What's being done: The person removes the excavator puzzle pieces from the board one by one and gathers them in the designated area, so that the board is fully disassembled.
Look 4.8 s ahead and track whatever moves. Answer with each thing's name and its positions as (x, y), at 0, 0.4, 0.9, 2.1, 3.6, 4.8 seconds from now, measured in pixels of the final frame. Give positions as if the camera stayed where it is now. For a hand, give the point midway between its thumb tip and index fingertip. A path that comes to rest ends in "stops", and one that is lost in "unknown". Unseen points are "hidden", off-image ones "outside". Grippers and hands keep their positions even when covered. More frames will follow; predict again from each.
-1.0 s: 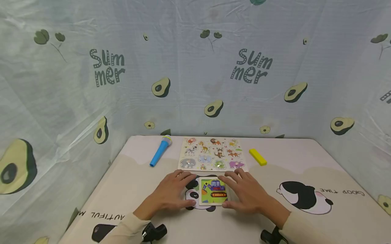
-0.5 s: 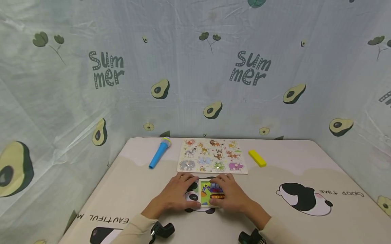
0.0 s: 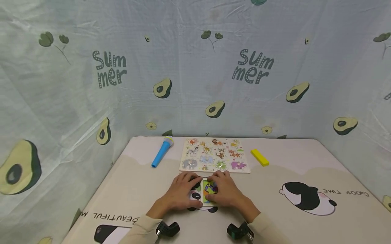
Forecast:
green puzzle piece with excavator arm: (208, 184) (208, 184) (208, 184) (208, 181) (235, 178) (236, 180)
right hand: (204, 188) (203, 187) (203, 186) (203, 181) (233, 175) (232, 177)

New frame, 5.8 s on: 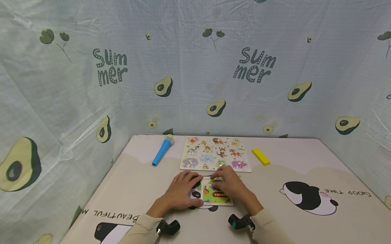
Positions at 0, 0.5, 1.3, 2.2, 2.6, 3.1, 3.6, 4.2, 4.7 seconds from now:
puzzle piece with blue excavator cab: (216, 183) (215, 182) (216, 181) (219, 176) (229, 171) (245, 176) (246, 178) (246, 179) hidden
right hand: (209, 182) (207, 185) (207, 182) (213, 176) (224, 170) (241, 171) (244, 174) (244, 173) (232, 172)

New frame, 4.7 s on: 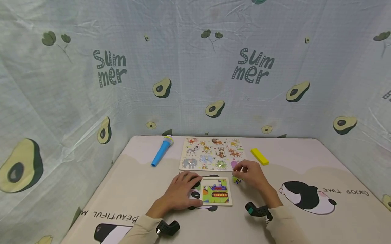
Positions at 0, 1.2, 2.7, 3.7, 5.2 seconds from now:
green corner puzzle piece: (224, 182) (224, 181) (250, 169) (260, 179) (260, 180)
right hand: (231, 172) (216, 186) (246, 169) (256, 176) (219, 178)

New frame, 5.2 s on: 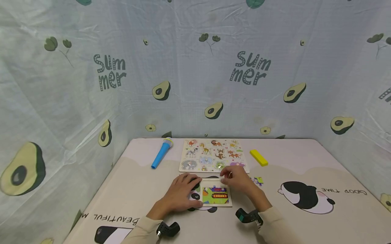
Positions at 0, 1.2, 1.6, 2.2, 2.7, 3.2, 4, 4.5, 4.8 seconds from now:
puzzle piece with orange excavator bucket: (205, 192) (206, 193) (206, 192) (206, 192) (206, 192) (213, 184) (237, 186) stops
right hand: (219, 179) (206, 192) (206, 191) (206, 189) (206, 193) (211, 184) (236, 183) (237, 185) (237, 186)

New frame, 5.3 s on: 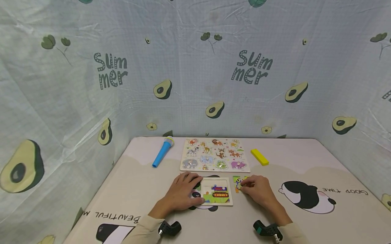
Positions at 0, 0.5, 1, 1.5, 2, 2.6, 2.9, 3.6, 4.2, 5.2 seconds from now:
purple and red center puzzle piece: (216, 192) (216, 192) (216, 191) (216, 191) (216, 190) (215, 190) (215, 188) (237, 182) (252, 182) (251, 187)
right hand: (239, 186) (230, 182) (215, 190) (214, 191) (214, 191) (215, 189) (215, 187) (236, 178) (251, 178) (249, 185)

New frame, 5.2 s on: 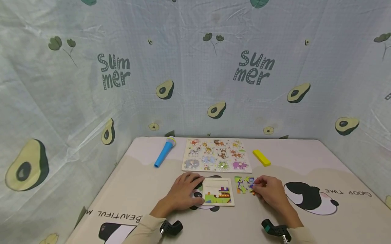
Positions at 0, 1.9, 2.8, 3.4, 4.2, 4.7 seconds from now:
puzzle piece with red excavator track: (225, 192) (225, 192) (224, 191) (226, 188) (252, 180) (262, 185)
right hand: (251, 186) (224, 188) (222, 191) (225, 187) (249, 177) (262, 181)

